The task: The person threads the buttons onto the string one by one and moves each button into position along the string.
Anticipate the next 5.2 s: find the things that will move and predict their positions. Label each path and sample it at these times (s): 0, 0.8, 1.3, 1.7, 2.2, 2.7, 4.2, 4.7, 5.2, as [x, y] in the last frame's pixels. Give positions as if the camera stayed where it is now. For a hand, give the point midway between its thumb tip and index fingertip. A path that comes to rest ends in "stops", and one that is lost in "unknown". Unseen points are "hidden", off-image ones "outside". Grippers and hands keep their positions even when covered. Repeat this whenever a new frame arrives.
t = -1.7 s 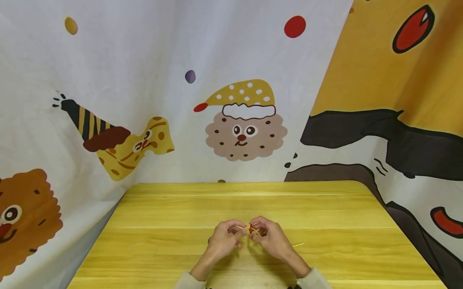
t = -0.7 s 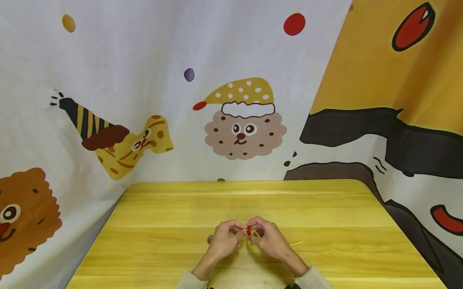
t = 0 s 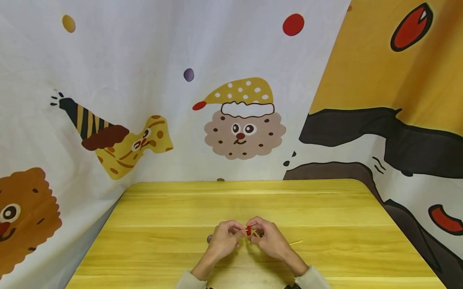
red button: [249, 230] [250, 232] [253, 231] [256, 229] [258, 227] [260, 230] [260, 236] [259, 236] hidden
left hand: [247, 233] [243, 232] [242, 231] [242, 232] [242, 231] [240, 231] [235, 225] [236, 228] [236, 229]
right hand: [249, 234] [251, 236] [253, 233] [256, 232] [259, 231] [260, 234] [260, 240] [259, 238] [246, 231]

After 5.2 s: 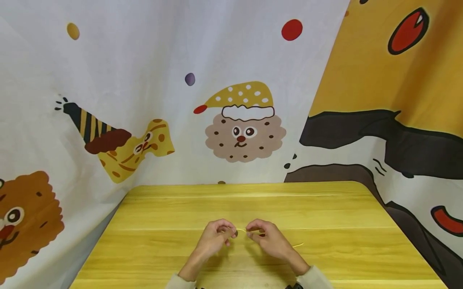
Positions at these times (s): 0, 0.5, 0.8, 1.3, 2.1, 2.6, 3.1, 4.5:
yellow string: [255, 233] [243, 232] [243, 232] [242, 232] [245, 229] [246, 227] stops
left hand: [237, 231] [238, 233] [238, 234] [237, 234] [227, 223] [232, 227] [235, 231] [235, 232]

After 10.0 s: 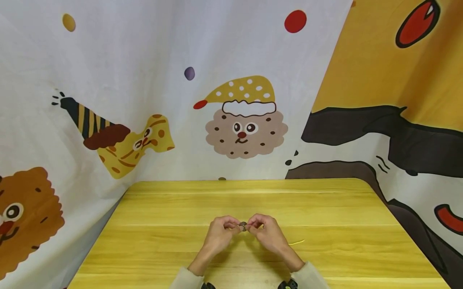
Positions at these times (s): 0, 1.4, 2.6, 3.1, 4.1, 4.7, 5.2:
dark brown button: [243, 226] [243, 227] [245, 229] [246, 230] [249, 232] [251, 232] [254, 235]
left hand: [243, 228] [242, 225] [243, 231] [242, 231] [239, 228] [235, 227] [234, 225]
right hand: [248, 229] [242, 231] [245, 233] [245, 233] [249, 235] [250, 236] [254, 238]

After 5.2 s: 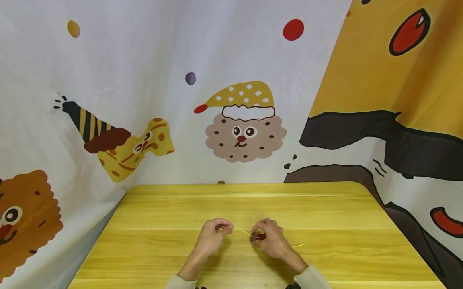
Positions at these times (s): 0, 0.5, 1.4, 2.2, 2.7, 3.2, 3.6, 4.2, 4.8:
yellow string: [248, 234] [249, 235] [251, 235] [247, 231] [241, 229] [237, 229] [237, 229] [239, 228] [241, 229]
left hand: [234, 228] [234, 228] [234, 229] [235, 228] [235, 228] [235, 228] [233, 228] [219, 230] [213, 238]
right hand: [253, 241] [256, 242] [258, 241] [239, 231] [239, 232] [239, 232] stops

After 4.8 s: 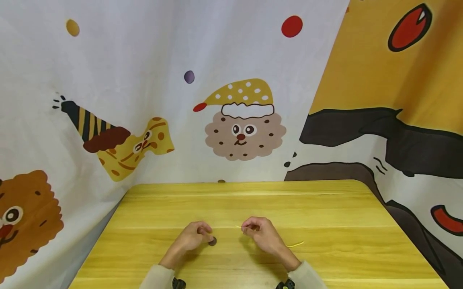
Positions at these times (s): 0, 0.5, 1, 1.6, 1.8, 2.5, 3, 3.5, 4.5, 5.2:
dark brown button: [212, 241] [213, 240] [213, 241] [213, 239] [214, 238] [219, 230] [223, 225] [228, 224] [236, 225] [238, 225]
left hand: [214, 237] [216, 240] [216, 242] [214, 239] [215, 238] [219, 230] [223, 225] [228, 224] [237, 226] [239, 226]

